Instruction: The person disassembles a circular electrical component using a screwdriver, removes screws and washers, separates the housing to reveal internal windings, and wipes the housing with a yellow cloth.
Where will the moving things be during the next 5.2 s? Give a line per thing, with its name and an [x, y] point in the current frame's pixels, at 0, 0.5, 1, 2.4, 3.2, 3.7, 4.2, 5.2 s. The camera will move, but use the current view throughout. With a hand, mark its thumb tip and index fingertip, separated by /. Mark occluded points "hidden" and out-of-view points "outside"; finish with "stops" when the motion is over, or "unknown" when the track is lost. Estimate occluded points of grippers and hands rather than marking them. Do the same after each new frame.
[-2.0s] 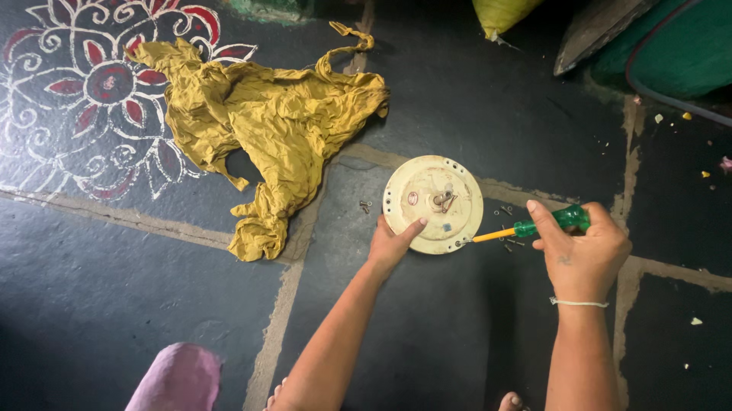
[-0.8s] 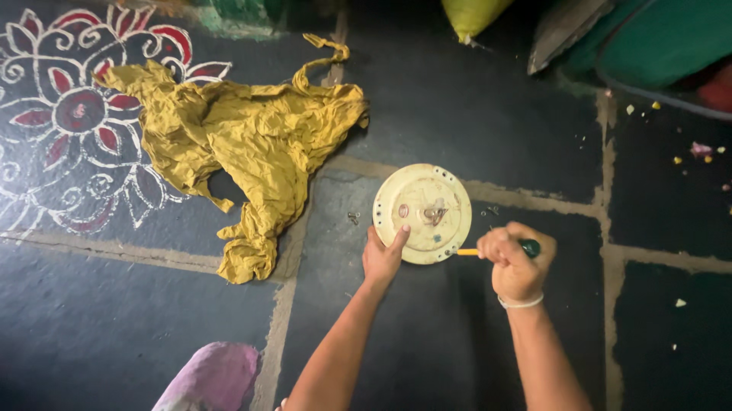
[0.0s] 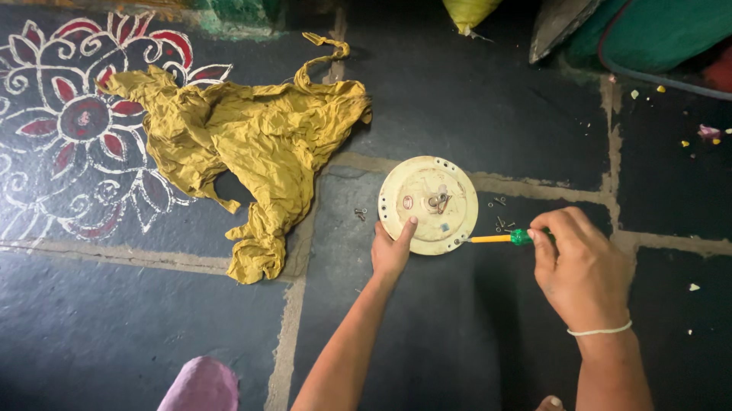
left hand: [415, 220]/[394, 223] [416, 221]/[393, 223] [415, 220]/[395, 224] [415, 219]/[394, 222] [443, 261]/[415, 205] [433, 253]/[416, 201] [427, 252]/[416, 201] [425, 252]/[417, 201]
right hand: [535, 232]/[538, 229] [522, 236]/[519, 230] [512, 222]/[523, 216] [536, 217]/[535, 205] [534, 225]/[546, 199] [539, 214]/[543, 191] [529, 215]/[536, 190] [523, 232]/[511, 219]

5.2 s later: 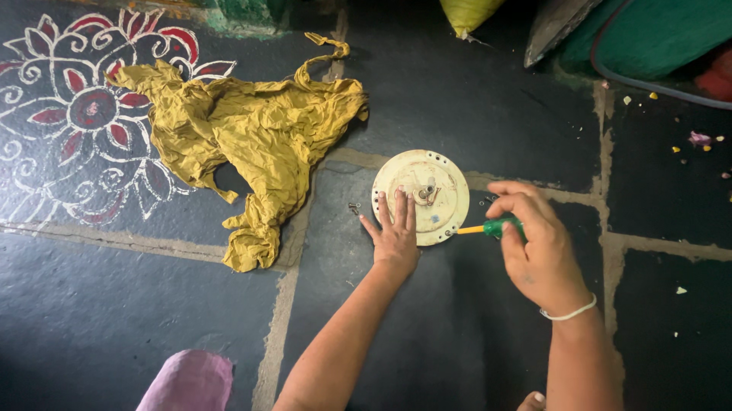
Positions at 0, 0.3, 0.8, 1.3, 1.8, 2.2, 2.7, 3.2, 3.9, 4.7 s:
green-handled screwdriver with yellow shaft: [492, 228] [492, 229] [497, 228] [497, 225] [502, 231] [496, 226] [497, 224] [491, 229] [489, 224] [551, 238]
right hand: [506, 224]/[494, 211] [504, 221]/[519, 218] [512, 206]/[521, 209] [511, 212]/[520, 199] [514, 224]/[511, 215] [511, 223]/[498, 209] [501, 213]/[527, 203] [496, 211]/[516, 222] [504, 225]/[502, 218] [555, 269]/[565, 265]

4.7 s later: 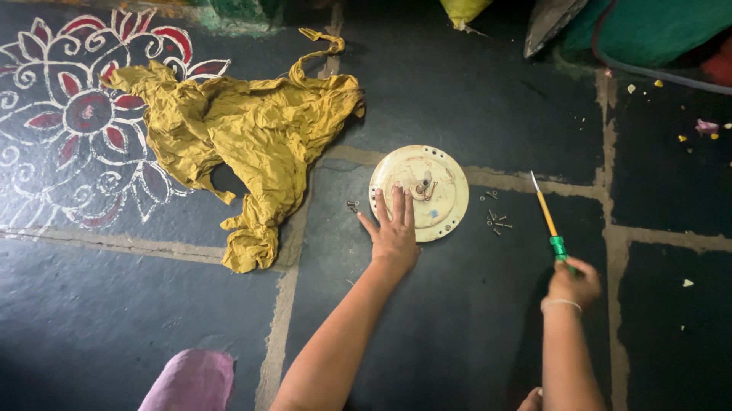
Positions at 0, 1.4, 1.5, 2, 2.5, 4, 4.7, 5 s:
round cream fan motor housing: [419, 193] [419, 193] [419, 194] [419, 194] [420, 193] [462, 204] [424, 207] [419, 206]
small metal screw: [448, 227] [463, 225] [483, 230] [455, 235] [493, 229] hidden hidden hidden
left hand: [420, 251]/[406, 192] [423, 253]/[407, 192] [423, 254]/[407, 193] [422, 253]/[407, 192] [408, 242]/[407, 196] [453, 225]/[440, 176] [407, 197]/[398, 182] [398, 202]/[377, 193]
right hand: [558, 263]/[568, 258] [476, 226]/[473, 223] [491, 230]/[485, 226] [464, 233]/[457, 233] [497, 234]/[498, 224] [466, 232]/[451, 227] [474, 238]/[459, 241] [479, 230]/[465, 232]

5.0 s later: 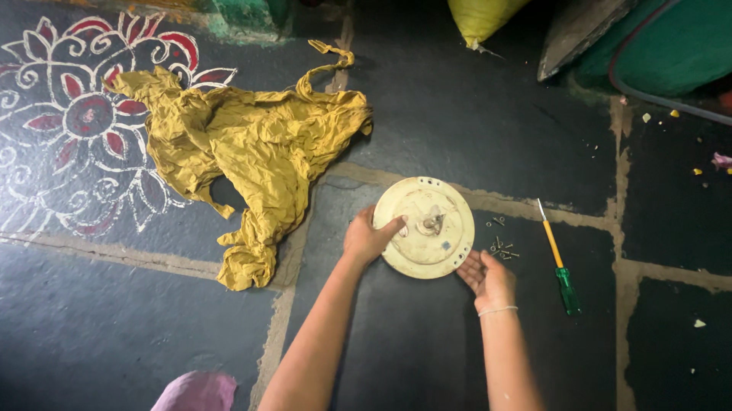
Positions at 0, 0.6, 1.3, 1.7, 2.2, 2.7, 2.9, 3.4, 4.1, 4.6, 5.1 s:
round cream fan motor housing: [424, 227] [431, 223] [427, 223] [424, 223] [418, 216] [403, 198] stops
green-handled screwdriver with yellow shaft: [558, 259] [558, 259] [565, 253] [566, 253] [590, 229] [535, 233] [484, 225] [438, 188] [437, 184] [435, 181] [416, 190]
left hand: [403, 222]/[382, 212] [411, 228]/[407, 212] [444, 220]/[432, 197] [435, 216]/[435, 201] [424, 193]/[421, 204] [367, 150]/[389, 165] stops
right hand: [484, 252]/[469, 253] [513, 242]/[517, 232] [545, 286]/[572, 272] [562, 277]/[562, 270] [611, 254]/[617, 245] [581, 259]/[583, 253] [519, 247]/[530, 229] [465, 203]/[480, 189] [466, 194]/[479, 182] [464, 190]/[477, 178] [462, 205]/[446, 197]

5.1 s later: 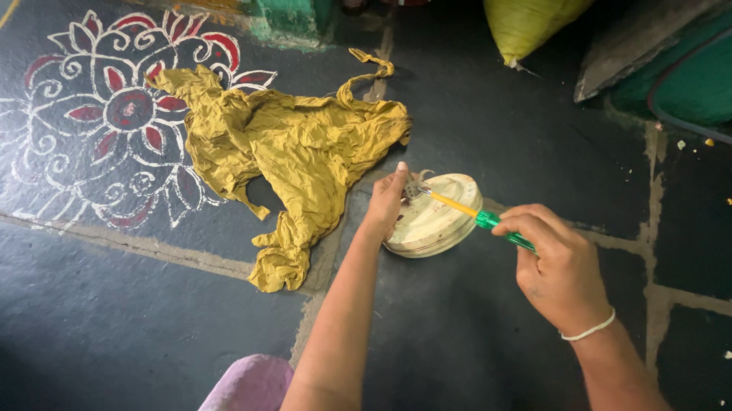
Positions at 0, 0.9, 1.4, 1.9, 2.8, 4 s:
right hand: [517, 233]/[503, 225] [496, 214]/[511, 204] [503, 229]/[507, 208] [508, 229]/[509, 209] [497, 222]/[509, 203] [499, 226]/[511, 200]

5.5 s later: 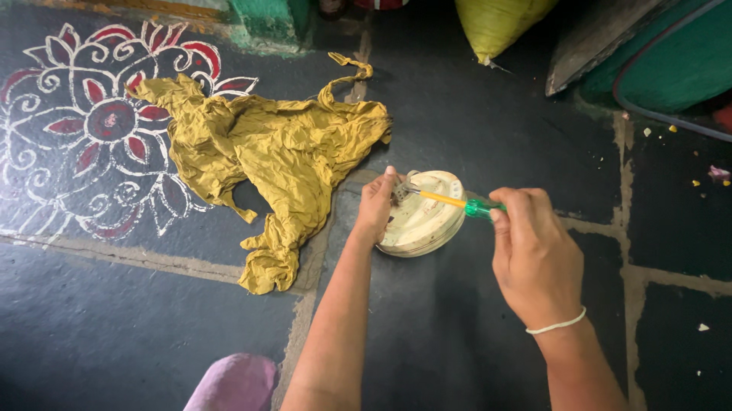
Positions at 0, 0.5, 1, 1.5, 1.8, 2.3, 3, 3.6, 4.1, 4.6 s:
round cream fan motor housing: [420, 213] [420, 212] [419, 213] [420, 214] [420, 215] [420, 215] [432, 223] [431, 230] [435, 234] [431, 237]
green-handled screwdriver with yellow shaft: [472, 207] [470, 208] [468, 209] [471, 210] [472, 210] [469, 215] [589, 292] [552, 296] stops
small wire connector block: [401, 191] [401, 190] [400, 192] [401, 192] [400, 193] [401, 194] [416, 205] [436, 221] [453, 235] [457, 246]
left hand: [390, 170]/[409, 183] [390, 168]/[408, 181] [390, 169]/[407, 182] [390, 170]/[408, 182] [391, 169]/[408, 184] [392, 170]/[409, 185] [414, 180]/[427, 194] [442, 208]/[440, 216] [448, 232]/[444, 221] [428, 256]/[425, 245]
right hand: [499, 213]/[496, 198] [489, 220]/[485, 200] [482, 221]/[495, 203] [491, 220]/[487, 204] [496, 220]/[493, 205] [497, 231]/[481, 216] [607, 320]/[612, 319] [473, 260]/[477, 255] [447, 244]/[453, 231] [457, 250]/[456, 236]

